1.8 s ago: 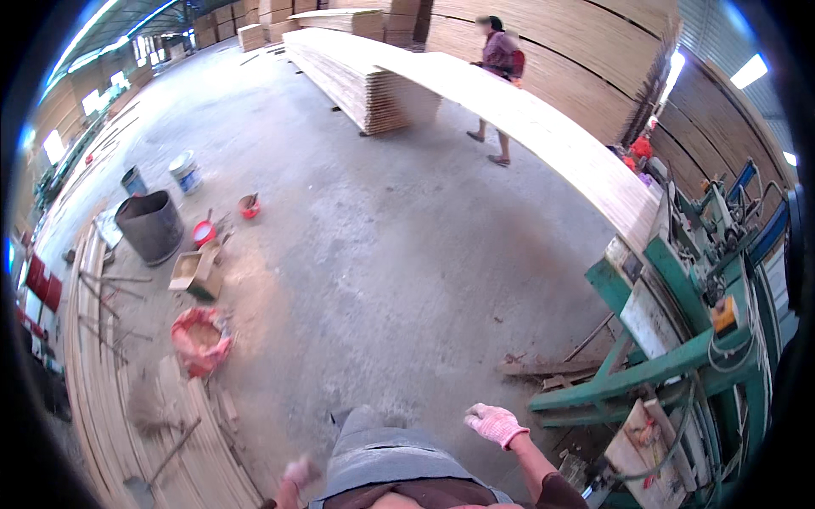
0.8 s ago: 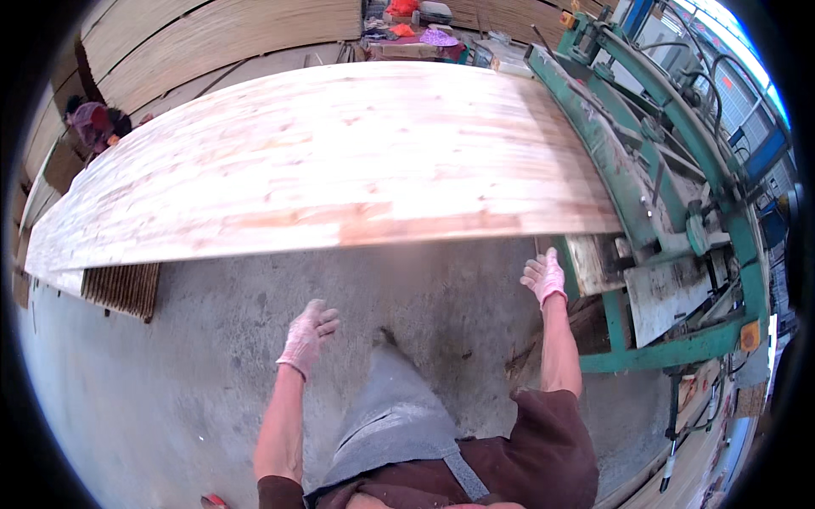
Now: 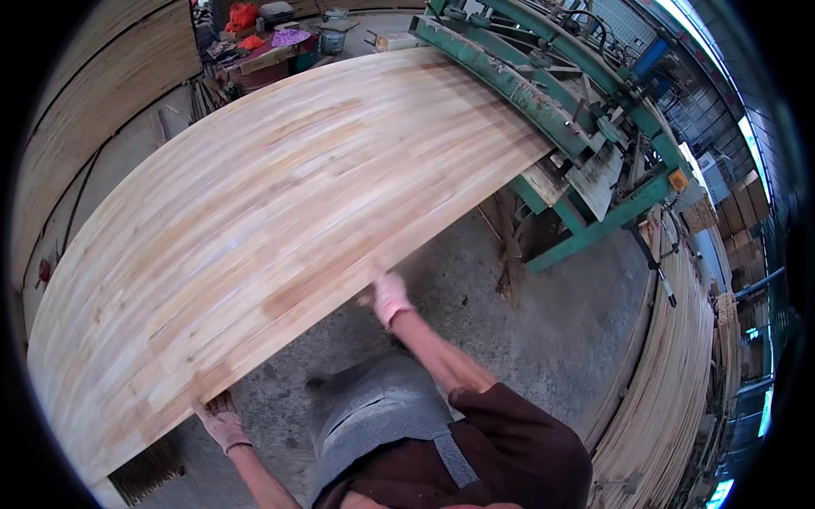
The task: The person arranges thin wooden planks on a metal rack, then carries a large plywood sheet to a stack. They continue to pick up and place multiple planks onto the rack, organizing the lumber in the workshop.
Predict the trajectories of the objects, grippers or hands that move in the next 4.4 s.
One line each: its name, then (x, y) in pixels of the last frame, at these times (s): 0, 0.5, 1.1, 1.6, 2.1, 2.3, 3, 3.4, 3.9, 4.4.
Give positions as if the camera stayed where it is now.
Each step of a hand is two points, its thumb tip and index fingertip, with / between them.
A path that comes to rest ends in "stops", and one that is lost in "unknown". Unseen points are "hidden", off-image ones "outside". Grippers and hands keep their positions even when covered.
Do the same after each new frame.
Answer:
large laminated wood panel: (229, 242) (218, 232) (201, 221) (123, 364) (111, 445) (121, 443) (136, 405) (141, 372) (158, 414) (153, 394)
left hand: (196, 400)/(205, 388) (176, 414)/(185, 400) (283, 330)/(301, 323) (184, 465)/(192, 458) (254, 457)/(266, 447) (271, 449)/(280, 439) (240, 466)/(250, 455) (242, 458)/(253, 449) (238, 451)/(247, 444) (272, 496)/(279, 489)
right hand: (364, 266)/(358, 268) (465, 242)/(451, 253) (414, 236)/(407, 237) (397, 342)/(380, 340) (367, 408)/(356, 403) (370, 409)/(360, 402) (328, 434)/(326, 437) (323, 426)/(321, 436) (314, 417)/(317, 420) (352, 467)/(357, 476)

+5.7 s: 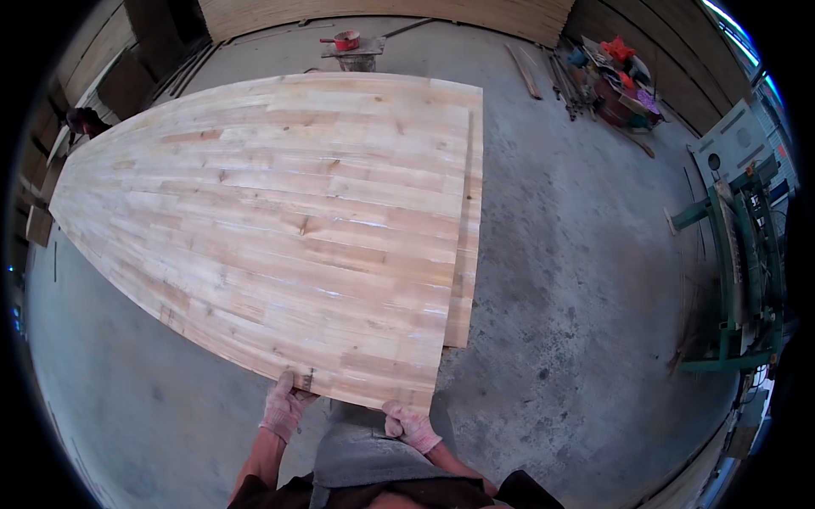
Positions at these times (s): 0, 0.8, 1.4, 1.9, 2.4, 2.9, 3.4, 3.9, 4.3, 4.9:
large laminated wood panel: (261, 210) (201, 217) (192, 219) (189, 229) (188, 225) (193, 223) (197, 231) (262, 231) (204, 197) (189, 226)
left hand: (287, 370)/(299, 366) (312, 328)/(320, 324) (313, 320)/(326, 321) (312, 327)/(326, 330) (313, 322)/(324, 319) (314, 325)/(325, 323) (310, 325)/(326, 328) (155, 367)/(153, 360) (370, 367)/(377, 363) (314, 397)/(313, 387)
right hand: (391, 403)/(388, 412) (417, 343)/(410, 347) (418, 338)/(412, 339) (419, 339)/(413, 345) (420, 336)/(411, 340) (416, 340)/(407, 342) (420, 337)/(411, 340) (399, 360)/(402, 352) (419, 337)/(415, 339) (416, 334)/(411, 338)

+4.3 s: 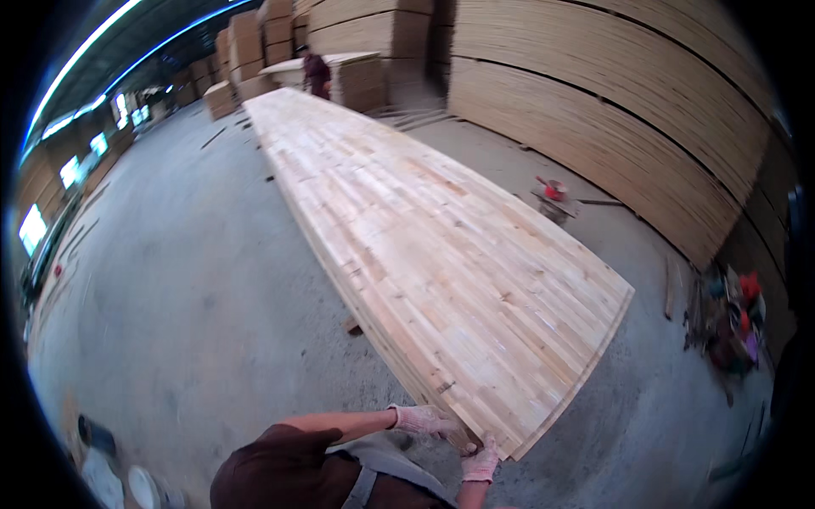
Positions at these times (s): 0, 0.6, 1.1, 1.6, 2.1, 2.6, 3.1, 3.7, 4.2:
large laminated wood panel: (420, 235) (393, 242) (395, 241) (387, 243) (406, 251) (394, 250) (429, 265) (410, 256) (396, 245)
left hand: (451, 426)/(452, 429) (373, 423)/(374, 417) (361, 417)/(361, 424) (358, 415)/(355, 425) (390, 404)/(389, 417) (435, 391)/(444, 406) (435, 396)/(439, 404) (442, 396)/(444, 406) (449, 395)/(450, 408)
right hand: (492, 432)/(486, 432) (492, 428)/(485, 429) (500, 428)/(492, 429) (494, 428)/(486, 429) (497, 430)/(488, 430) (488, 429)/(482, 433) (474, 432)/(472, 431) (480, 434)/(472, 433) (477, 443)/(466, 440)

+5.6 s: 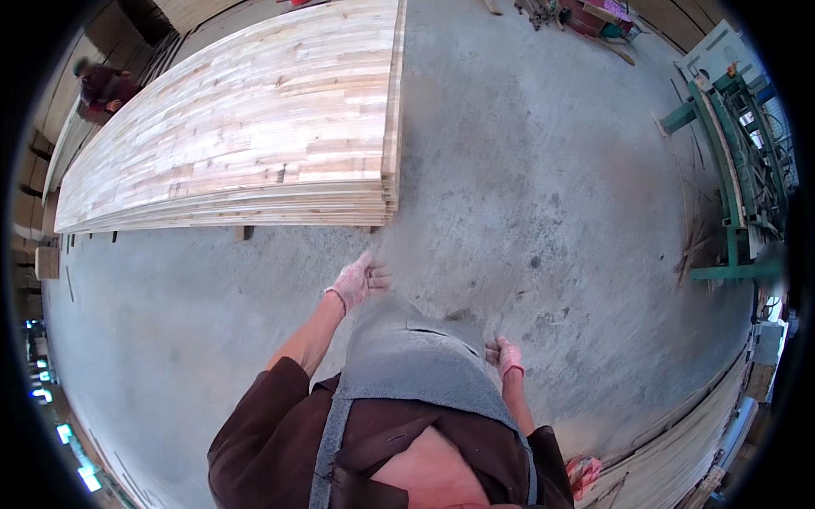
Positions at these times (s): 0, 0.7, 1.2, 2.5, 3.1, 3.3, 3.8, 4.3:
left hand: (369, 254)/(385, 267) (355, 225)/(369, 242) (404, 222)/(408, 240) (319, 231)/(328, 228) (320, 210)/(331, 192) (321, 216)/(332, 197) (457, 176)/(455, 187) (507, 122)/(506, 131)
right hand: (499, 336)/(494, 339) (494, 309)/(488, 312) (538, 317)/(533, 319) (553, 129)/(551, 134) (528, 131)/(528, 136) (517, 113)/(516, 119) (571, 145)/(570, 151) (567, 275)/(564, 278)

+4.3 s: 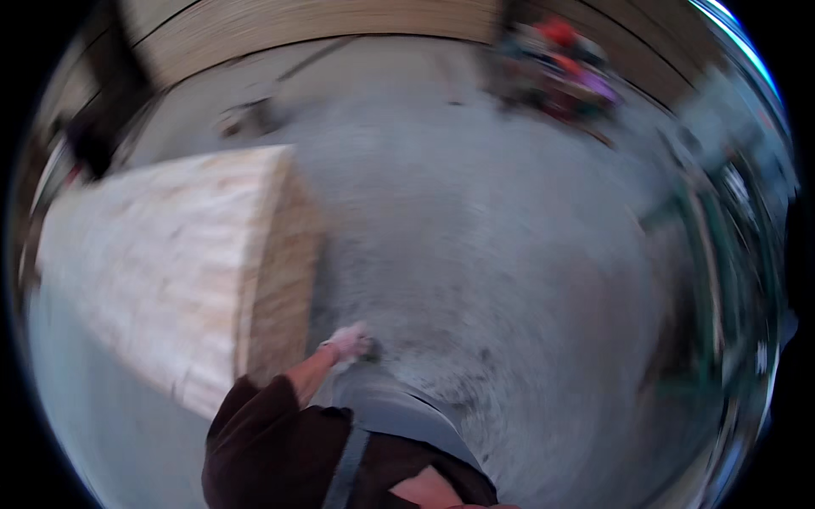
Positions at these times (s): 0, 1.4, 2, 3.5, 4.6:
left hand: (364, 328)/(366, 335) (581, 398)/(562, 399) (634, 411)/(621, 411) (686, 438)/(677, 442) (714, 400)/(711, 403)
right hand: (451, 456)/(449, 456) (509, 494)/(505, 492) (586, 496)/(583, 496) (709, 415)/(707, 416) (729, 366)/(727, 367)

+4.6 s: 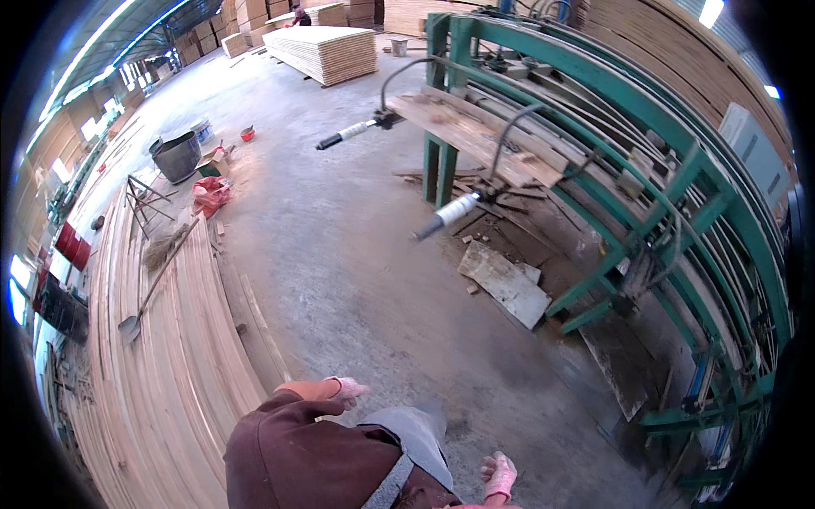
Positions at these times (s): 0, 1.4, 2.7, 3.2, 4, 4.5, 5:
left hand: (370, 394)/(363, 402) outside unknown
right hand: (501, 458)/(495, 460) outside unknown

